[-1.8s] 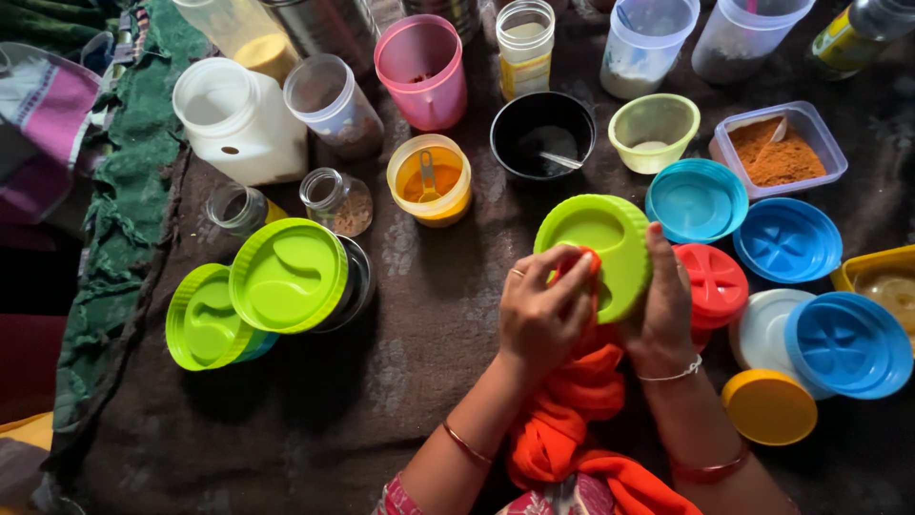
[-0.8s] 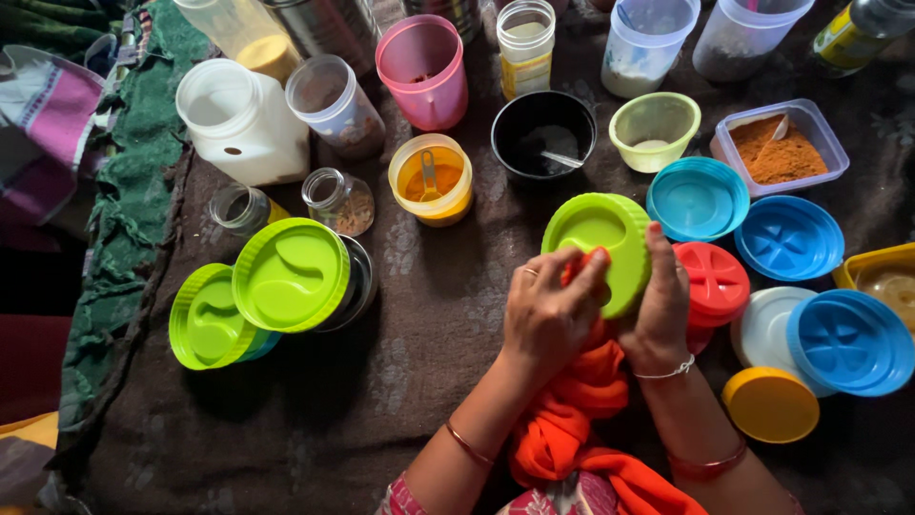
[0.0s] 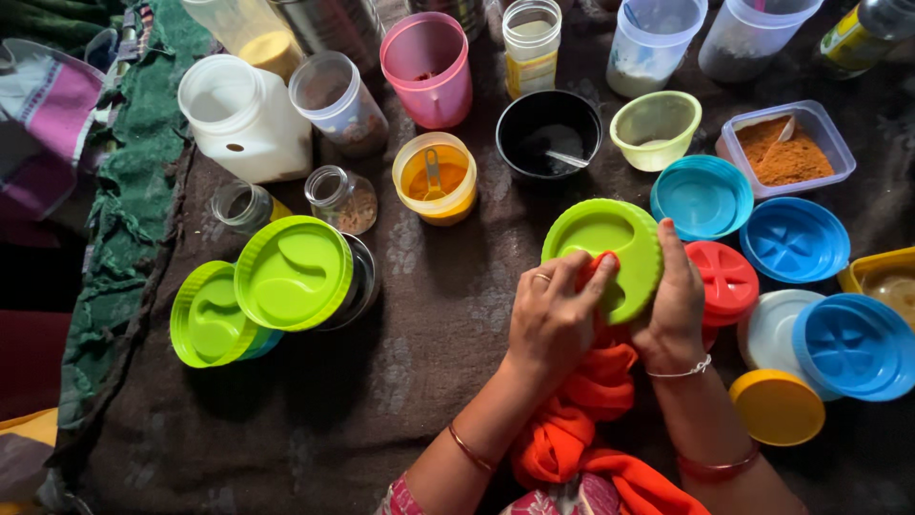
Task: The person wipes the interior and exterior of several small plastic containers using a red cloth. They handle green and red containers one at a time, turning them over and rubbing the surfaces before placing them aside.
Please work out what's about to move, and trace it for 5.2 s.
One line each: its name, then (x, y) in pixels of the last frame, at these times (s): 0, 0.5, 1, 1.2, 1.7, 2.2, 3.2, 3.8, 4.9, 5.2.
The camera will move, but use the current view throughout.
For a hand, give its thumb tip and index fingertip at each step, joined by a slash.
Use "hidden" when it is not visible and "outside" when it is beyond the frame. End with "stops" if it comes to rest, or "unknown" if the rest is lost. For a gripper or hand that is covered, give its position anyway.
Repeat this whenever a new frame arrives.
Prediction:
lime green plastic lid: (603, 259) (603, 258) (602, 258) (599, 261) (590, 262) (584, 264) stops
red cloth: (578, 403) (578, 400) (580, 400) (575, 380) (581, 386) (582, 396) (579, 391) (581, 382) (577, 398) (576, 397)
left hand: (598, 293)/(613, 255) (597, 291)/(619, 248) (596, 287)/(622, 242) (561, 260)/(585, 218) (594, 305)/(621, 273) (594, 287)/(601, 267) (587, 289)/(606, 259) (570, 280)/(578, 268) (626, 315)/(597, 258) (604, 291)/(607, 261)
right hand: (672, 226)/(641, 220) (691, 228)/(628, 223) (713, 240)/(612, 231) (694, 243)/(596, 241) (678, 248)/(586, 247) (648, 252)/(578, 249) (639, 252)/(574, 249) (658, 253)/(574, 250) (646, 257)/(582, 249) (646, 253)/(586, 248)

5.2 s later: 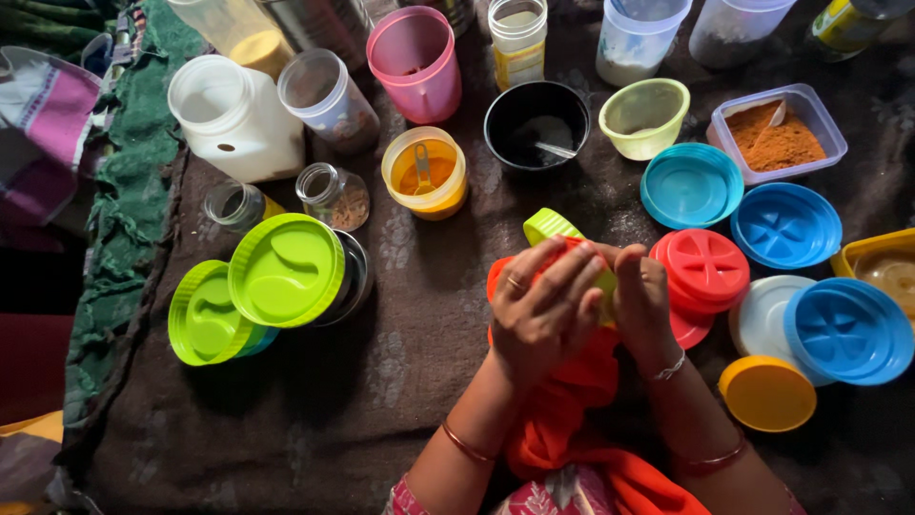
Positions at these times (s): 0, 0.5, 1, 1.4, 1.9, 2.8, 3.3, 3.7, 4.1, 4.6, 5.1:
lime green plastic lid: (575, 260) (574, 268) (562, 267) (573, 266) (582, 267) (596, 274) (588, 272) (590, 273) (588, 270) (593, 272) (587, 267)
red cloth: (566, 393) (560, 376) (559, 384) (561, 397) (561, 400) (560, 402) (558, 403) (558, 402) (557, 394) (558, 397) (557, 402)
left hand: (594, 287)/(596, 257) (598, 302)/(532, 206) (598, 309)/(539, 231) (608, 319)/(597, 255) (606, 314)/(546, 224) (617, 324)/(564, 225) (620, 338)/(608, 263) (610, 316)/(558, 231) (600, 318)/(550, 229) (611, 322)/(571, 236) (623, 326)/(595, 247)
right hand: (638, 248)/(579, 244) (640, 261)/(579, 255) (589, 280)/(562, 256) (578, 291)/(572, 240) (581, 293)/(571, 246) (602, 291)/(585, 245) (589, 294)/(580, 242) (590, 304)/(579, 247) (592, 305)/(581, 247) (592, 299)/(581, 244) (586, 294)/(578, 243)

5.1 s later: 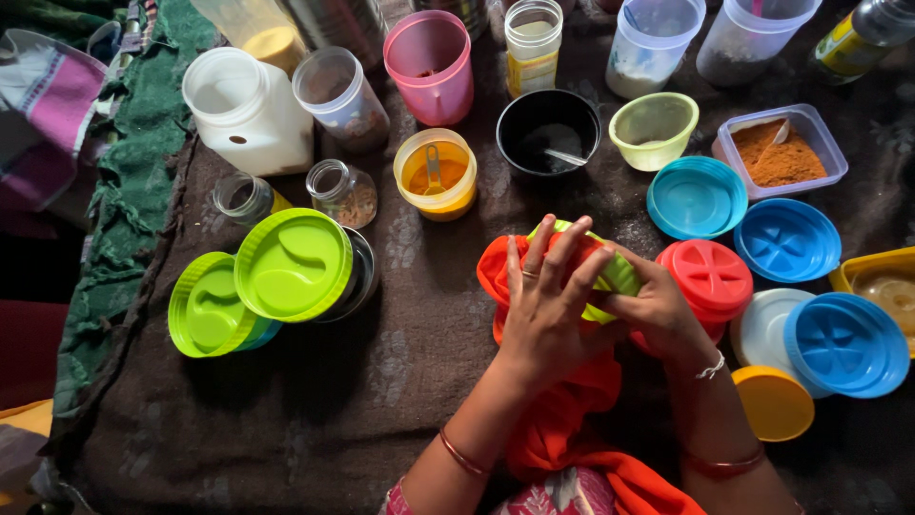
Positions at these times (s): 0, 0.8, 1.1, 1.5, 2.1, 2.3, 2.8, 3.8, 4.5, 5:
lime green plastic lid: (593, 269) (590, 269) (585, 263) (601, 275) (598, 277) (597, 277) (595, 278) (597, 277) (557, 280) (569, 276)
red cloth: (566, 401) (568, 385) (564, 381) (564, 392) (565, 386) (566, 386) (566, 385) (567, 392) (557, 377) (559, 385)
left hand: (631, 327)/(608, 248) (584, 314)/(567, 231) (584, 316)/(558, 230) (601, 316)/(620, 274) (565, 289)/(580, 235) (566, 289)/(569, 230) (565, 286)/(565, 224) (582, 300)/(581, 240) (534, 263)/(522, 210) (532, 276)/(527, 219)
right hand: (592, 296)/(585, 246) (584, 309)/(578, 252) (579, 308)/(579, 248) (601, 303)/(589, 243) (591, 305)/(586, 249) (588, 304)/(586, 247) (590, 303)/(587, 249) (592, 304)/(588, 249) (558, 318)/(550, 252) (566, 324)/(557, 249)

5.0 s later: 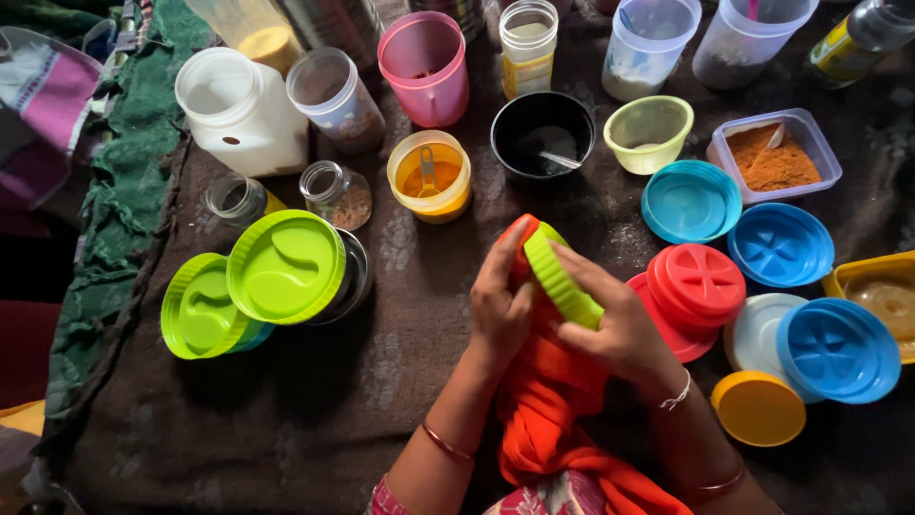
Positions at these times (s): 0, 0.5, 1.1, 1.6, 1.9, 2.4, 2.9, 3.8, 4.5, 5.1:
lime green plastic lid: (563, 278) (568, 268) (570, 272) (594, 287) (591, 278) (596, 257) (590, 250) (611, 265) (607, 221) (571, 236)
red cloth: (552, 386) (558, 395) (553, 370) (554, 390) (555, 391) (556, 367) (560, 368) (561, 375) (572, 376) (573, 381)
left hand: (527, 277)/(523, 220) (594, 308)/(574, 254) (515, 251)/(521, 232) (610, 310)/(598, 269) (582, 286)/(562, 237) (544, 257)/(533, 238) (532, 256)/(529, 241) (524, 252)/(539, 255) (575, 283)/(593, 255) (572, 270)/(566, 251)
right hand: (560, 325)/(551, 250) (564, 306)/(567, 248) (584, 315)/(565, 268) (581, 310)/(577, 256) (582, 300)/(577, 257) (606, 293)/(612, 248) (646, 251)/(647, 220) (650, 238)/(651, 214) (664, 243)/(633, 196) (632, 238)/(603, 210)

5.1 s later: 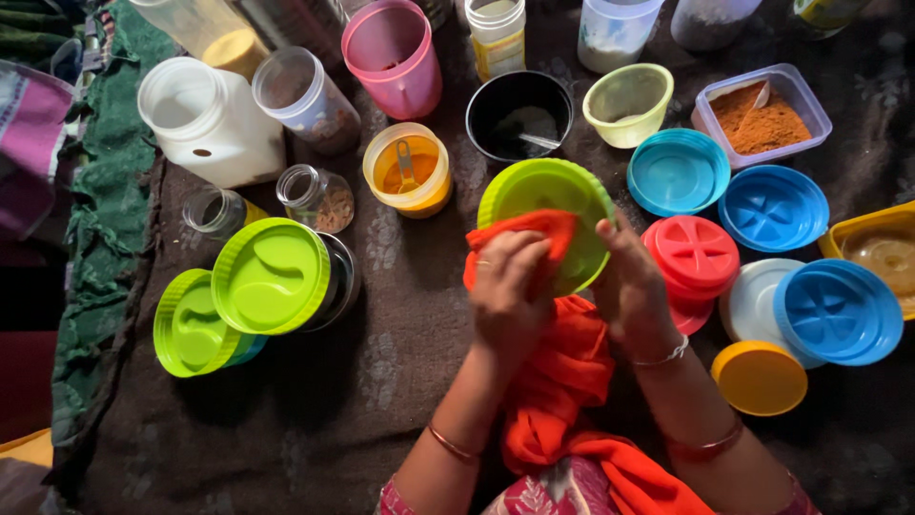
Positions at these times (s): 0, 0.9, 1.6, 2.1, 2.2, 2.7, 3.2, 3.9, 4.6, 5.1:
lime green plastic lid: (548, 225) (557, 225) (553, 236) (552, 239) (553, 236) (574, 208) (595, 208) (558, 230) (235, 308) (241, 294)
red cloth: (560, 375) (556, 372) (558, 374) (558, 376) (559, 377) (562, 379) (558, 369) (551, 391) (448, 394) (500, 409)
red lid with star-shaped grooves: (695, 253) (695, 253) (695, 253) (695, 253) (695, 253) (695, 253) (695, 253) (695, 253) (695, 253) (674, 265)
left hand: (551, 261)/(543, 242) (557, 256)/(534, 221) (570, 260)/(535, 206) (586, 274)/(525, 198) (588, 276)/(518, 200) (577, 285)/(606, 241) (555, 269)/(577, 232) (539, 307)/(541, 292) (298, 342)/(273, 315) (502, 273)/(506, 240)
right hand: (609, 222)/(579, 194) (620, 212)/(586, 189) (602, 217)/(573, 198) (585, 233)/(565, 199) (588, 232)/(569, 196) (629, 215)/(624, 177) (659, 204)/(644, 169) (666, 226)/(626, 187) (798, 236)/(749, 201) (629, 274)/(667, 211)

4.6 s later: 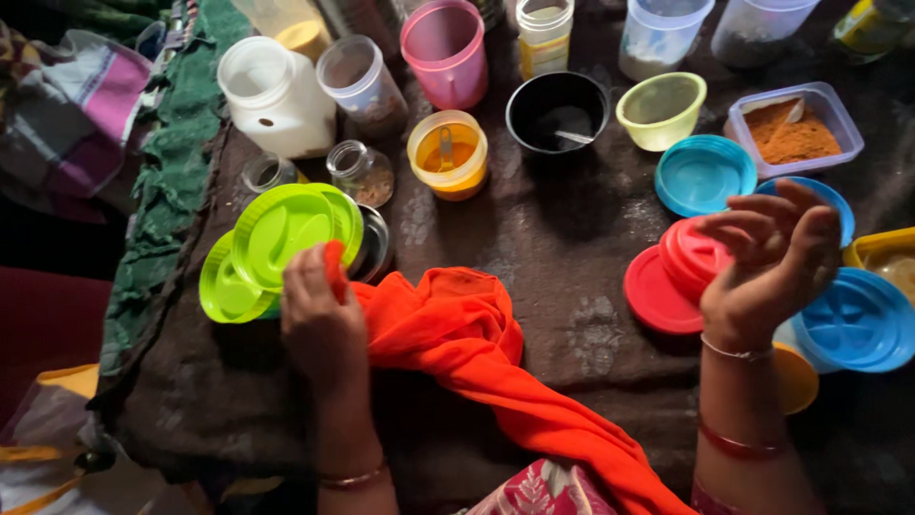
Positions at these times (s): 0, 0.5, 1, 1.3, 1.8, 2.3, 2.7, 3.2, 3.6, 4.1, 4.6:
red cloth: (469, 346) (515, 371) (513, 362) (514, 361) (514, 357) (519, 358) (526, 361) stops
red lid with star-shaped grooves: (701, 255) (702, 257) (704, 249) (712, 242) (696, 219) (605, 238) (592, 252) (599, 252) (599, 253) (603, 253) (609, 249)
left hand: (340, 276)/(324, 245) (533, 245)/(542, 212) (541, 251)/(531, 217) (544, 251)/(536, 221) (542, 242)/(537, 223) (539, 236)/(529, 225) (594, 264)/(583, 247) (630, 320)/(605, 269) (632, 304)/(601, 259) (632, 299)/(589, 239) (610, 290)/(612, 263)
right hand: (827, 220)/(782, 190) (656, 259)/(700, 204) (661, 272)/(721, 191) (673, 246)/(746, 173) (780, 196)/(725, 171) (663, 215)/(619, 209) (635, 222)/(593, 220) (643, 225)/(595, 224) (643, 225)/(603, 222) (651, 229)/(611, 222) (658, 225)/(612, 218)

